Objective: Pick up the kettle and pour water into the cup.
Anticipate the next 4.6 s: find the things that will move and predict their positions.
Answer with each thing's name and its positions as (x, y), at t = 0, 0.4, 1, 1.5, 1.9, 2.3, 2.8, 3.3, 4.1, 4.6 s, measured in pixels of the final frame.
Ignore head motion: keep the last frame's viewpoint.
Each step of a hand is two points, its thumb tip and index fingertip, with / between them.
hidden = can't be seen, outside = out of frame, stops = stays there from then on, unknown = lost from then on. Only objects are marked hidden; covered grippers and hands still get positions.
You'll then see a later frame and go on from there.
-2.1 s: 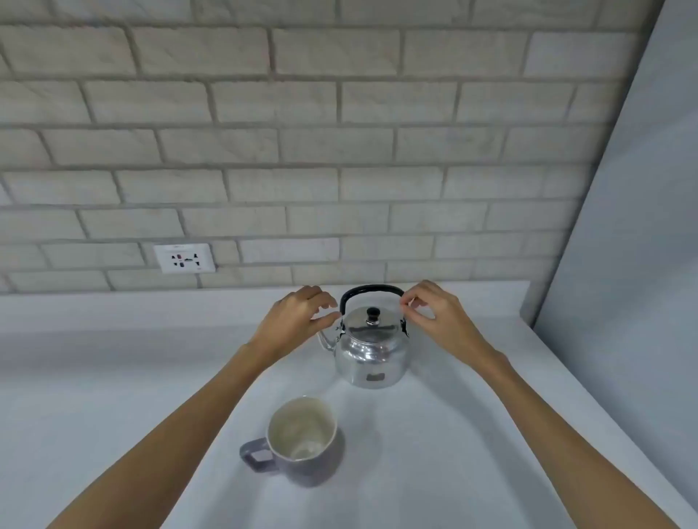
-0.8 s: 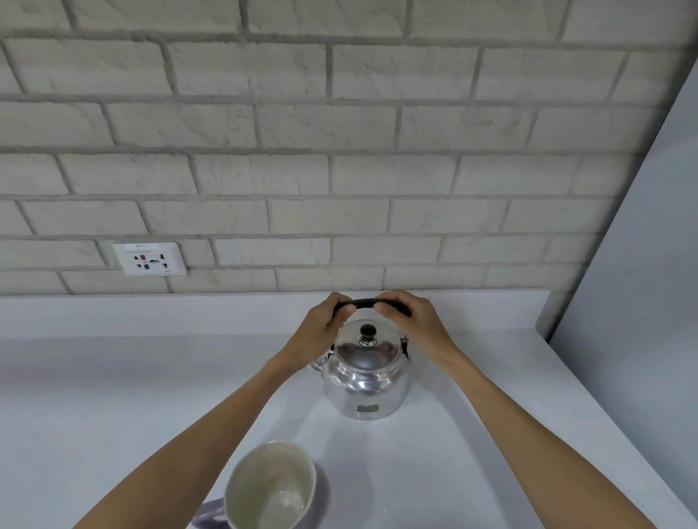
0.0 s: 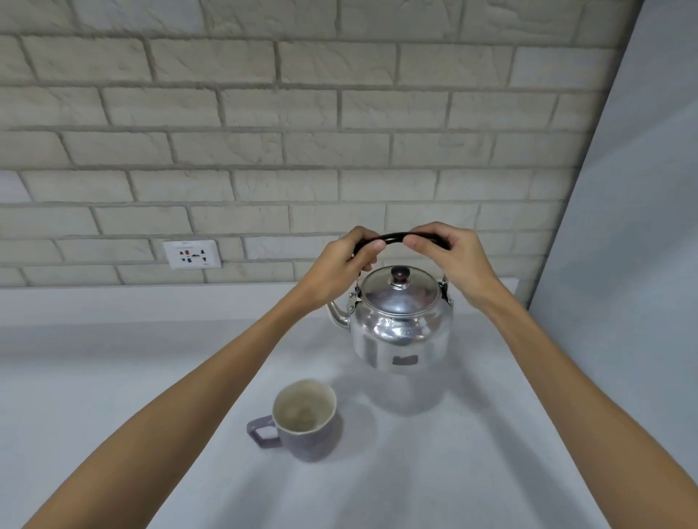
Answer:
silver kettle with black handle: (400, 322) (402, 377) (412, 406) (418, 389) (419, 384) (419, 383) (420, 380) (424, 377) (424, 370) (427, 369)
left hand: (379, 241)/(381, 246) (364, 314)/(360, 293) (306, 436)/(299, 368) (308, 439)/(305, 377) stops
right hand: (404, 239)/(404, 235) (396, 288)/(393, 283) (383, 325)/(383, 321) (375, 318)/(376, 311) (373, 315)/(372, 308) (371, 316)/(369, 309) (367, 316)/(366, 307) (365, 314)/(364, 305) (361, 311)/(358, 303) (361, 311)/(359, 303)

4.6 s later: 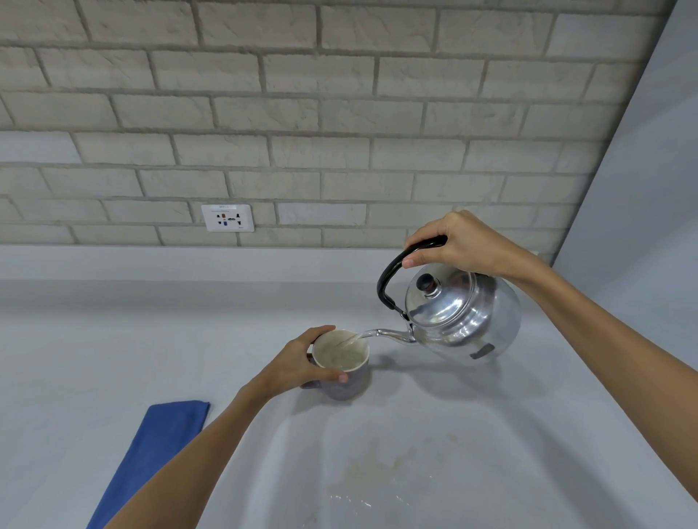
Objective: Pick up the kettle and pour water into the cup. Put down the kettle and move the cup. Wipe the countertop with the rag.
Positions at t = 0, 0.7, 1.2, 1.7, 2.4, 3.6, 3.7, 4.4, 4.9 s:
silver kettle with black handle: (460, 314) (438, 331) (423, 314) (409, 314) (398, 299) stops
folded blue rag: (152, 456) (152, 456) (152, 456) (152, 456) (152, 456) (152, 456) (152, 456) (152, 456) (179, 465)
left hand: (348, 382)/(339, 330) (345, 376)/(330, 306) (399, 259)/(395, 235) (396, 260)/(402, 252) (386, 253)/(392, 248) (357, 343)/(354, 318) (339, 359)/(338, 339) (196, 483)/(179, 457) (170, 497)/(175, 495)
right hand: (402, 262)/(399, 256) (433, 254)/(426, 250) (442, 237)/(434, 235) (419, 250)/(417, 248) (407, 249)/(404, 244) (379, 316)/(377, 323) (360, 335)/(359, 346) (211, 412)/(223, 405) (205, 414)/(207, 411)

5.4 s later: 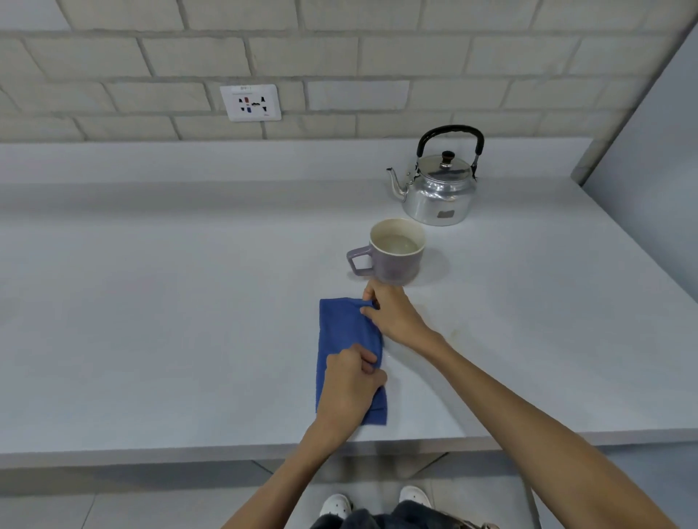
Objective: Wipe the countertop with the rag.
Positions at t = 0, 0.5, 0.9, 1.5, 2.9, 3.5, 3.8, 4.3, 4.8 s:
folded blue rag: (351, 356) (354, 362) (429, 382) (410, 380) (506, 335) (492, 394) (441, 355) (369, 380) (358, 357)
left hand: (374, 371)/(373, 369) (319, 328)/(320, 302) (336, 331)/(328, 304) (348, 343)/(327, 304) (401, 362)/(388, 330) (365, 347)/(368, 330) (343, 353)/(351, 335) (331, 356)/(339, 336) (306, 378)/(311, 358)
right hand: (368, 307)/(368, 304) (332, 329)/(340, 298) (401, 349)/(402, 315) (381, 354)/(377, 318) (481, 306)/(479, 278) (461, 366)/(443, 335) (416, 324)/(412, 294) (341, 349)/(339, 315) (330, 327)/(332, 296)

